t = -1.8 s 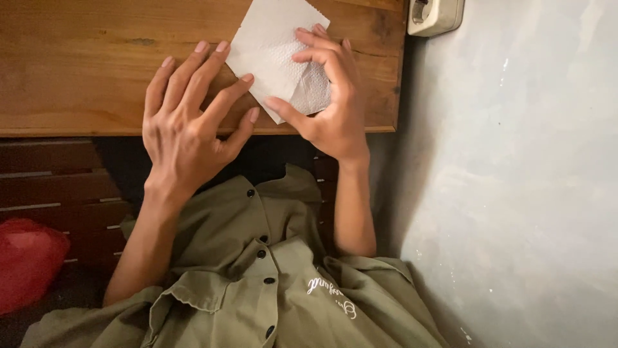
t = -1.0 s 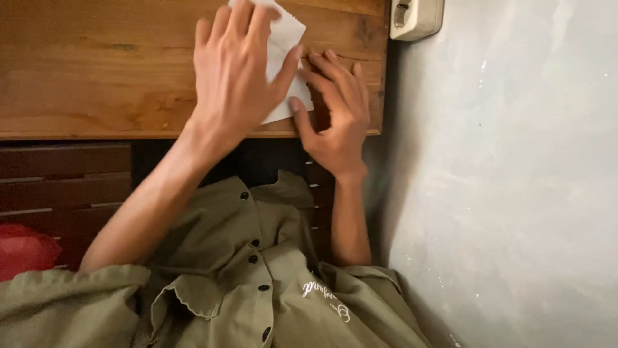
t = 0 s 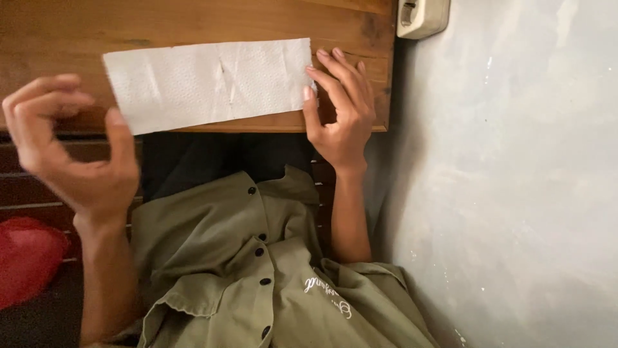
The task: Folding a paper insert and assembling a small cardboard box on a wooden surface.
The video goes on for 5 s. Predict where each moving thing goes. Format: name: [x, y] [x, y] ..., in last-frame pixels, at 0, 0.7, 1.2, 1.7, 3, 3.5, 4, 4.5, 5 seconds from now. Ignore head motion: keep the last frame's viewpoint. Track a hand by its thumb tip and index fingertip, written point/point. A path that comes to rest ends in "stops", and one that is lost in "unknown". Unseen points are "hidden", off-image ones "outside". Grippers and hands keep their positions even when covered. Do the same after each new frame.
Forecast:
white tissue paper strip: [214, 84] [213, 81] [207, 83] [210, 91] [216, 87] [193, 89] [191, 83] [192, 84] [195, 86]
left hand: [108, 110]/[90, 108] [236, 104]/[231, 94] [241, 118]/[237, 99] [283, 118]/[282, 92] [283, 113]/[284, 91] [262, 108]/[260, 80] [265, 91]/[269, 49] [271, 97]/[272, 38] [272, 99]/[270, 36]
right hand: [309, 87]/[306, 70] [314, 98]/[317, 74] [310, 93]/[313, 76] [311, 90]/[313, 83] [303, 91]/[315, 81] [283, 101]/[277, 93] [269, 114]/[270, 94] [283, 108]/[276, 94] [274, 47]/[296, 49]

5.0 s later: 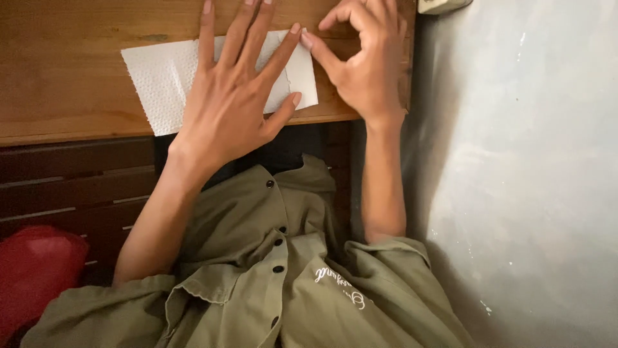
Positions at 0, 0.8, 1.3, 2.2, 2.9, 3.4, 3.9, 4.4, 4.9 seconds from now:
left hand: [304, 90]/[300, 21] [303, 89]/[298, 18] [285, 30]/[279, 39] [301, 56]/[304, 34] [295, 117]/[284, 85] [296, 120]/[271, 90] [298, 117]/[274, 87] [295, 112]/[272, 86] [292, 66]/[313, 44]
right hand: [303, 32]/[326, 33] [314, 97]/[333, 79] [317, 100]/[340, 80] [320, 96]/[307, 89] [329, 105]/[305, 90] [309, 84]/[361, 34] [306, 45]/outside [304, 55]/outside [340, 95]/[352, 60]

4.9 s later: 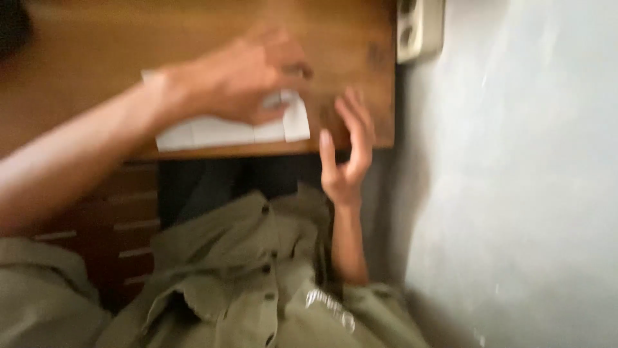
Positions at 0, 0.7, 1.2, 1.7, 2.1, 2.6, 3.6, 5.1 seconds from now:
white tissue paper strip: [230, 121] [242, 123] [212, 113] [198, 101] [233, 105] [244, 101] [231, 96] [232, 93]
left hand: [286, 108]/[304, 90] [300, 104]/[309, 99] [201, 69]/[197, 45] [134, 62]/[127, 38] [179, 112]/[138, 62] [265, 111]/[258, 87] [268, 106]/[262, 84] [284, 113]/[265, 58]
right hand: [326, 132]/[336, 104] [279, 145]/[342, 74] [279, 128]/[287, 86] [258, 150]/[262, 130] [300, 104]/[310, 79] [311, 89]/[319, 65] [292, 115]/[301, 62] [287, 80]/[299, 38]

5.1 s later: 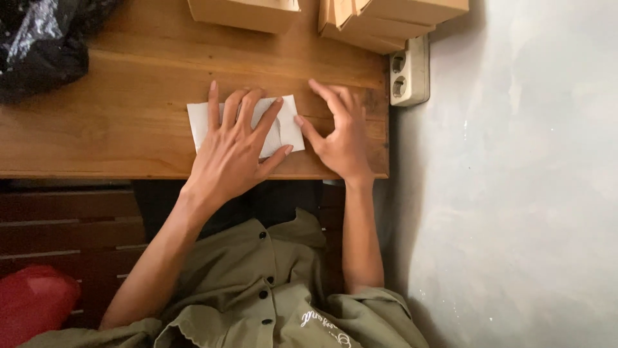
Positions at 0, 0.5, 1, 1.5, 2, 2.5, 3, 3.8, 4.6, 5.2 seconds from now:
white tissue paper strip: [249, 128] [248, 129] [248, 129] [248, 127] [247, 126] [263, 135] [247, 134] outside outside outside
left hand: [292, 146]/[278, 100] [291, 145]/[278, 100] [292, 147]/[279, 99] [292, 146]/[277, 99] [293, 145]/[278, 98] [254, 149]/[243, 119] [202, 133]/[183, 136] outside outside outside
right hand: [296, 118]/[308, 84] [294, 111]/[307, 82] [295, 138]/[311, 95] [291, 99]/[311, 68] [295, 143]/[305, 99] [307, 135]/[308, 106] [292, 126]/[301, 120] outside outside [271, 3]/outside

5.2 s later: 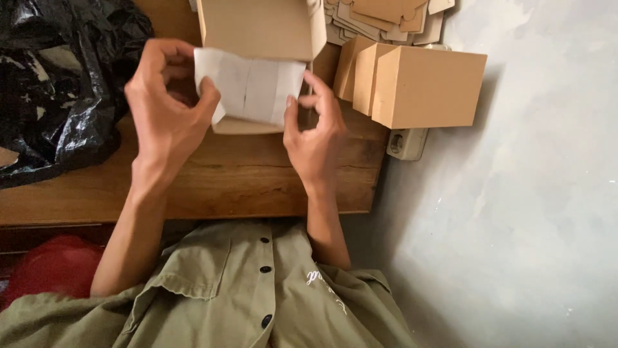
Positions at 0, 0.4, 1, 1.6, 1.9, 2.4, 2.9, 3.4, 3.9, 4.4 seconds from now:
white tissue paper strip: [249, 89] [247, 119] [244, 123] [251, 128] [255, 130] [258, 125] [259, 129] [263, 130] [262, 136] [254, 143]
open small cardboard box: [259, 53] [259, 53] [259, 53] [258, 92] [262, 95] [262, 95] [262, 101] [265, 104] [267, 106] [259, 112]
left hand: [205, 80]/[193, 57] [212, 111]/[203, 118] [206, 121]/[188, 93] [216, 129]/[183, 68] [238, 133]/[179, 63] [243, 120]/[176, 65] [230, 120]/[176, 77] [213, 132]/[181, 84] [240, 141]/[187, 85] [229, 150]/[181, 92]
right hand: [292, 99]/[307, 76] [283, 133]/[290, 117] [283, 125]/[286, 110] [292, 118]/[293, 104] [293, 120]/[297, 104] [255, 152]/[255, 149] [236, 164]/[246, 155] [234, 151]/[232, 150] [284, 135]/[286, 136] [281, 116]/[305, 112]

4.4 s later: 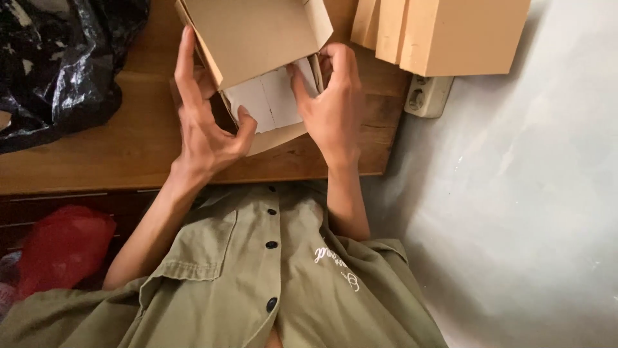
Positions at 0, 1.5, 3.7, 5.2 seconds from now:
white tissue paper strip: [268, 100] [263, 99] [280, 58] [280, 58]
open small cardboard box: [266, 70] [267, 65] [213, 21] [248, 23]
left hand: [240, 109]/[186, 39] [235, 113]/[191, 17] [193, 35]/outside [193, 41]/outside
right hand: [296, 69]/[323, 63] [294, 115]/[324, 60] outside [264, 70]/[266, 68]

